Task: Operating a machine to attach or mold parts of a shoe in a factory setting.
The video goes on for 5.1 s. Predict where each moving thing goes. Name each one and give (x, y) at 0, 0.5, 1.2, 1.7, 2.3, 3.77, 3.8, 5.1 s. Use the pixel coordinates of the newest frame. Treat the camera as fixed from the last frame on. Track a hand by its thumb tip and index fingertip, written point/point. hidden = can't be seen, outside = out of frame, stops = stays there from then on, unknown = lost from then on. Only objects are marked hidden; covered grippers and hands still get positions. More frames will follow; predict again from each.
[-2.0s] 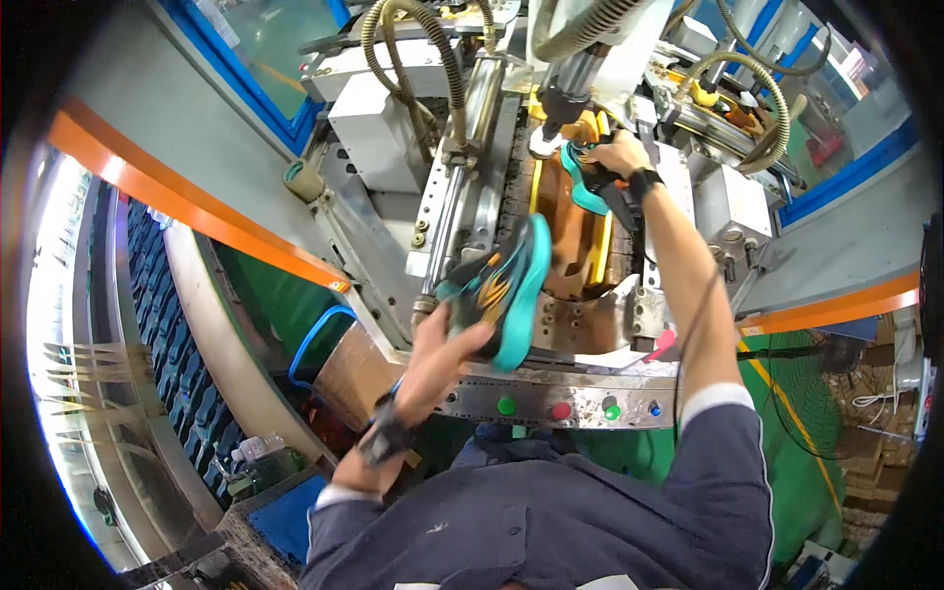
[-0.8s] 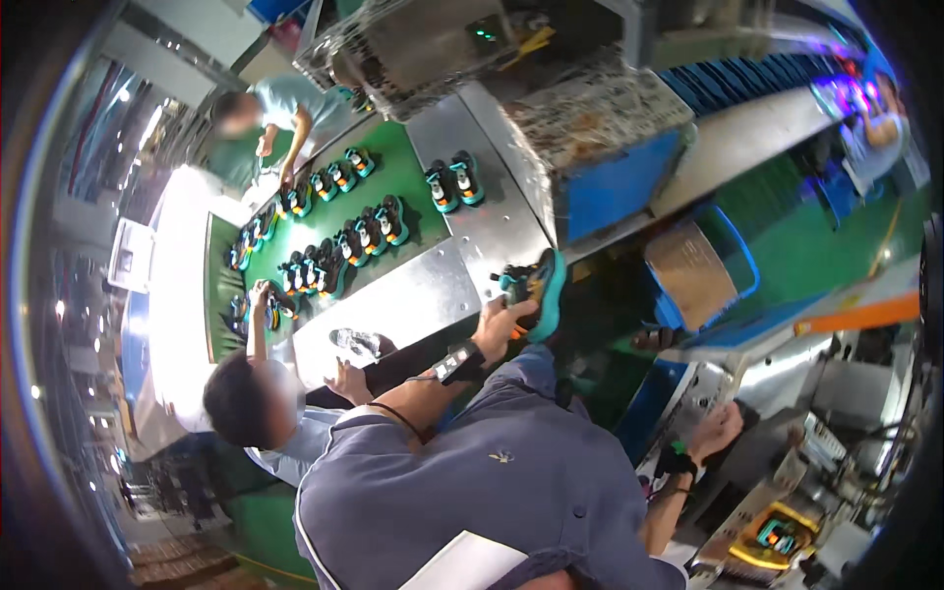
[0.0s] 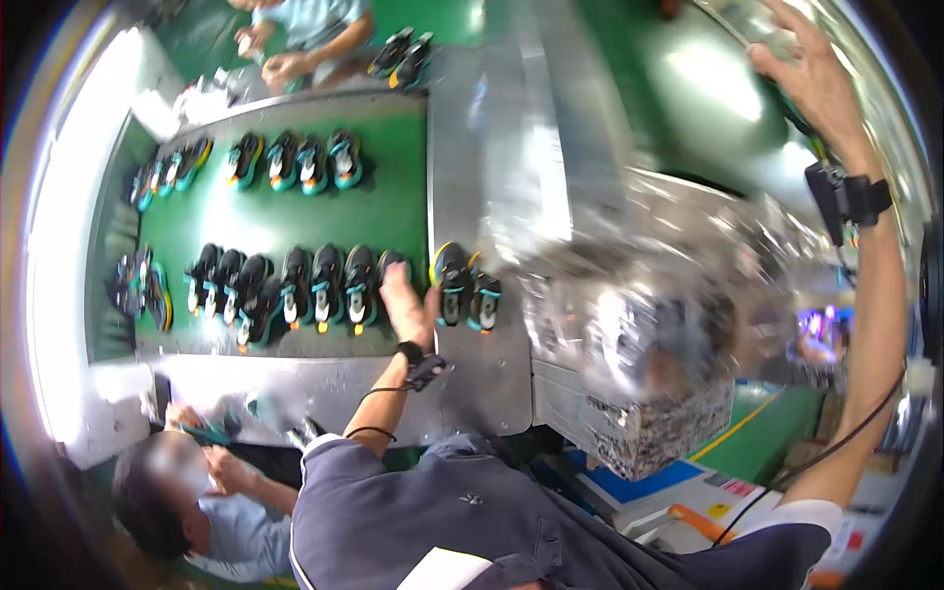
black sneaker with teal sole: hidden (710, 18) (768, 563) outside outside outside outside hidden
black sneaker with teal sole: hidden hidden hidden outside outside (635, 573) (631, 573) (401, 293)
left hand: (434, 291)/(401, 265) (463, 306)/(445, 274) (671, 487)/(675, 497) outside outside (607, 563)/(608, 553) (605, 563)/(605, 553) (412, 321)/(387, 306)
right hand: (787, 132)/(766, 51) (719, 15)/outside (806, 523)/(827, 503) outside outside (590, 565)/(595, 564) (586, 558)/(591, 556) (779, 60)/(737, 1)

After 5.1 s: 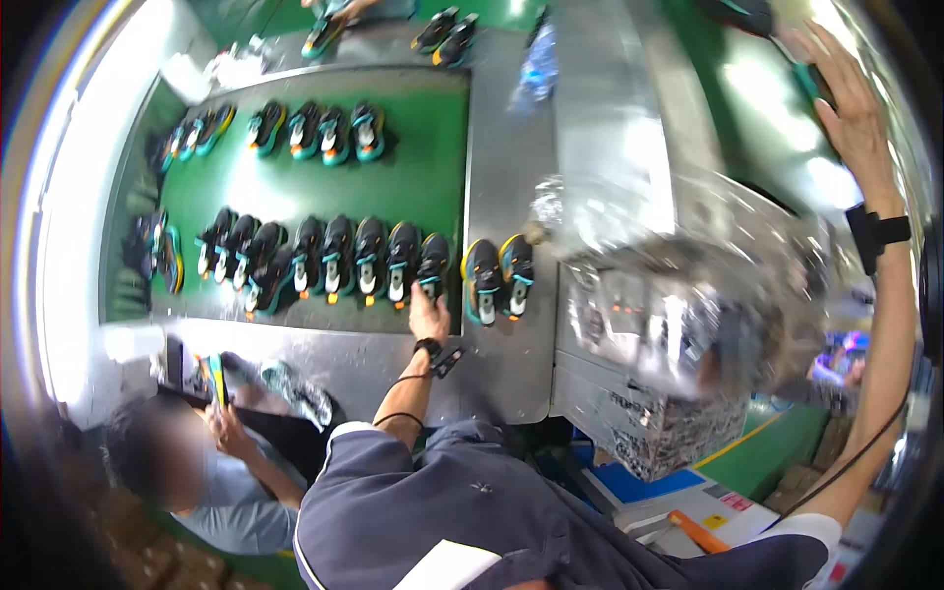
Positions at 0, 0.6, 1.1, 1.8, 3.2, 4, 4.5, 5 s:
black sneaker with teal sole: (432, 268) (416, 281) stops
black sneaker with teal and yellow sole: hidden (878, 165) outside outside hidden outside outside hidden
black sneaker with teal sole: hidden hidden hidden outside (651, 585) outside (526, 482) (409, 258)
left hand: (440, 298)/(416, 280) (463, 311)/(448, 283) (702, 559)/(700, 560) outside (642, 569)/(643, 561) (613, 579)/(613, 576) (515, 475)/(512, 465) (409, 265)/(397, 253)

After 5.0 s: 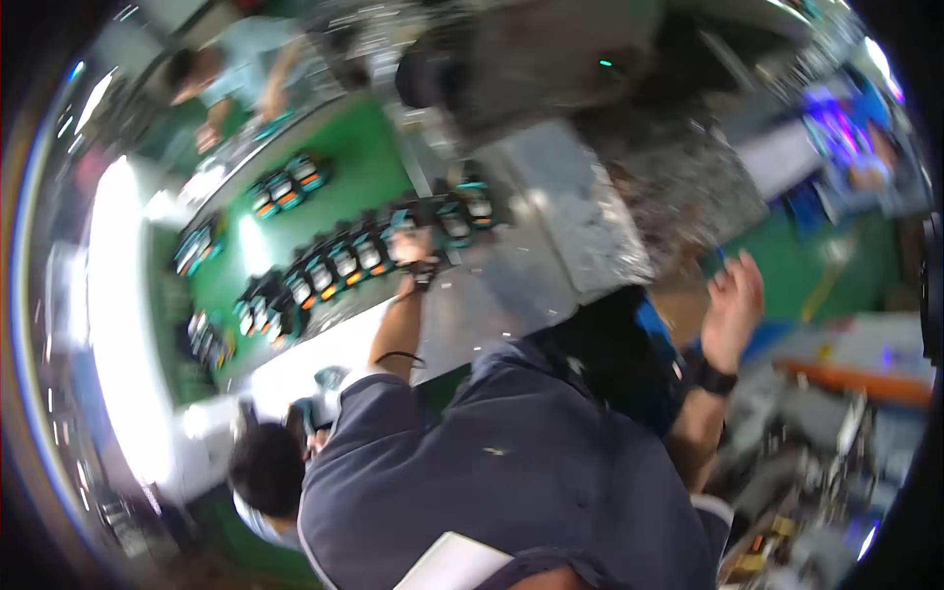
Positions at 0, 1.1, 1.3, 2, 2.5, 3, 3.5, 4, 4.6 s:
black sneaker with teal sole: (411, 224) (423, 208) stops
left hand: (418, 233)/(400, 224) (712, 330)/(702, 330) (715, 343)/(708, 334) (715, 503)/(721, 504) (672, 555)/(669, 559) (656, 563)/(651, 571) (646, 564)/(640, 572) (646, 566)/(640, 577) unknown
right hand: (728, 272)/(734, 256) (711, 222)/(717, 214) (719, 223)/(723, 215) (818, 209)/(813, 206) (831, 220)/(828, 217) (862, 170)/(854, 171) unknown

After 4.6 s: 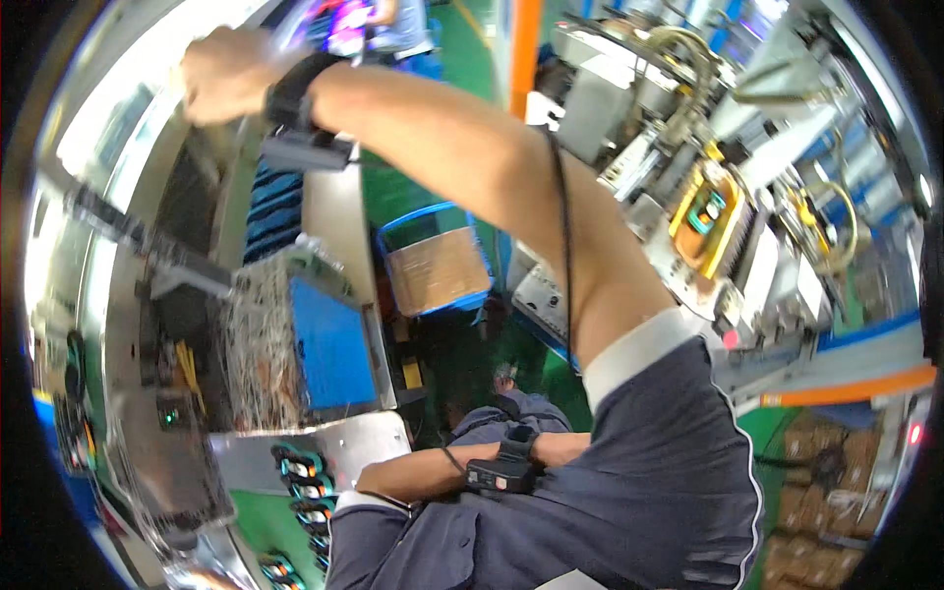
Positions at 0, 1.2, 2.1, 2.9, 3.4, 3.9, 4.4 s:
black sneaker with teal sole: (75, 364) (75, 364) (75, 364) (75, 364) (75, 364) (78, 330) (130, 328)
right hand: (206, 95)/(213, 90) (295, 48)/(299, 49) (250, 159)/(248, 159) (111, 376)/(108, 371) (77, 364)/(59, 368) (82, 325)/(70, 310) (75, 282)/(69, 274)

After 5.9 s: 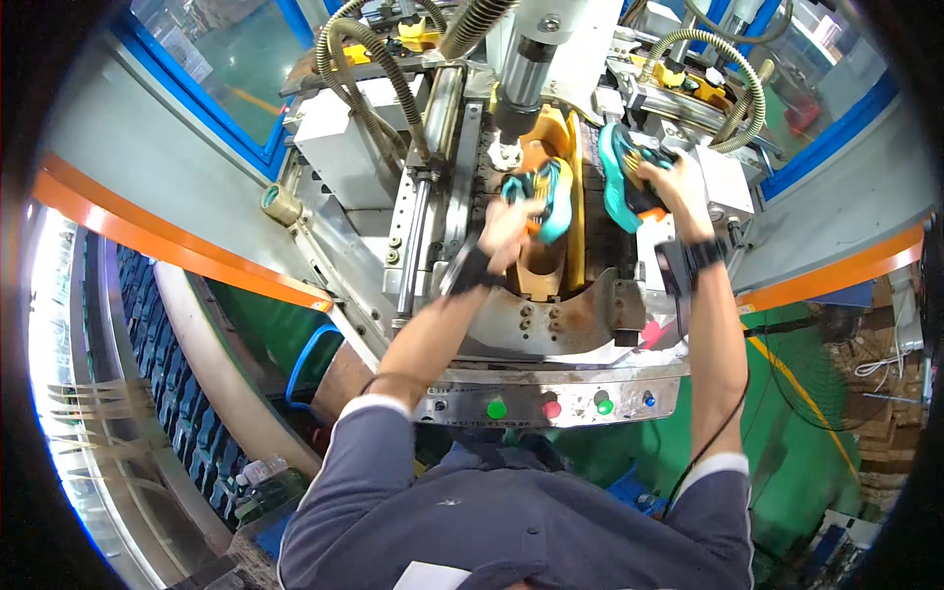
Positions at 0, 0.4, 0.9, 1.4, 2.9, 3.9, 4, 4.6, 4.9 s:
black sneaker with teal and yellow sole: (538, 199) (351, 399) (374, 506) (424, 579) hidden hidden hidden hidden hidden
black sneaker with teal sole: (634, 174) (540, 174) (533, 181) (533, 181) hidden hidden hidden hidden hidden
left hand: (537, 203)/(536, 205) (372, 443)/(362, 410) (396, 505)/(392, 490) (442, 564)/(442, 556) outside (364, 532)/(360, 513) (364, 526)/(358, 508) (364, 534)/(354, 488) (335, 518)/(351, 507)
right hand: (637, 170)/(653, 158) (535, 160)/(554, 148) (474, 381)/(466, 369) (464, 366)/(452, 359) (259, 549)/(240, 543) (251, 529)/(251, 528) (250, 525)/(250, 525) (245, 549)/(247, 557) outside

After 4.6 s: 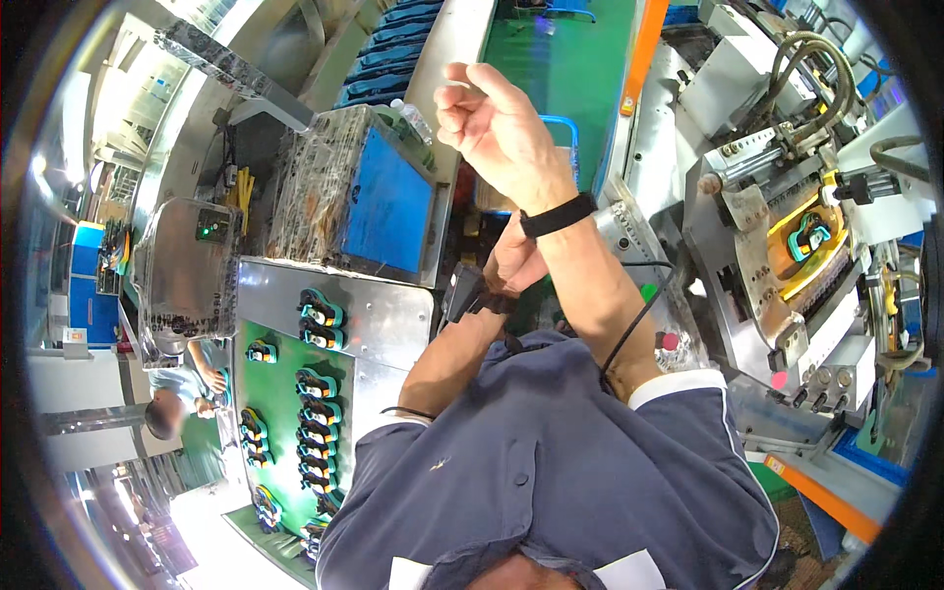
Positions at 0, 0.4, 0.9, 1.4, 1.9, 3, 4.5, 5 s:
black sneaker with teal and yellow sole: (808, 237) (808, 237) (808, 237) (808, 237) hidden hidden (810, 231) (792, 203)
black sneaker with teal and yellow sole: hidden hidden hidden hidden (99, 297) (103, 264) (824, 334) (810, 245)
left hand: (530, 214)/(568, 187) (510, 181)/(557, 188) (520, 226)/(557, 225) (515, 271)/(536, 249) (339, 219)/(321, 207) (328, 236)/(327, 210) (803, 256)/(792, 231) (752, 218)/(748, 205)
right hand: (475, 67)/(448, 75) (386, 202)/(375, 197) (462, 148)/(455, 135) (425, 107)/(419, 93) (166, 180)/(152, 175) (124, 215)/(118, 200) (837, 337)/(848, 344) (820, 234)/(827, 245)

